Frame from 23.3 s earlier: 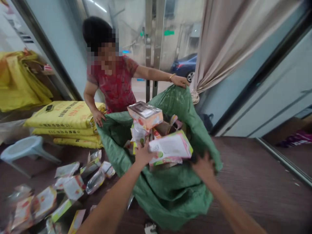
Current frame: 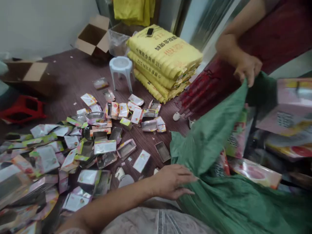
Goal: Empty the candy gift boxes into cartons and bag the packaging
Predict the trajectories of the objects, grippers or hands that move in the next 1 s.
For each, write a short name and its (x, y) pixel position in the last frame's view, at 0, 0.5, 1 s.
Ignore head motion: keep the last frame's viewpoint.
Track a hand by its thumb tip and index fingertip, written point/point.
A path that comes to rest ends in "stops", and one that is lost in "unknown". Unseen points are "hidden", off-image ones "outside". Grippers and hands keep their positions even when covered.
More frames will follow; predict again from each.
left hand: (192, 195)/(195, 181) (120, 159)/(119, 156) unknown

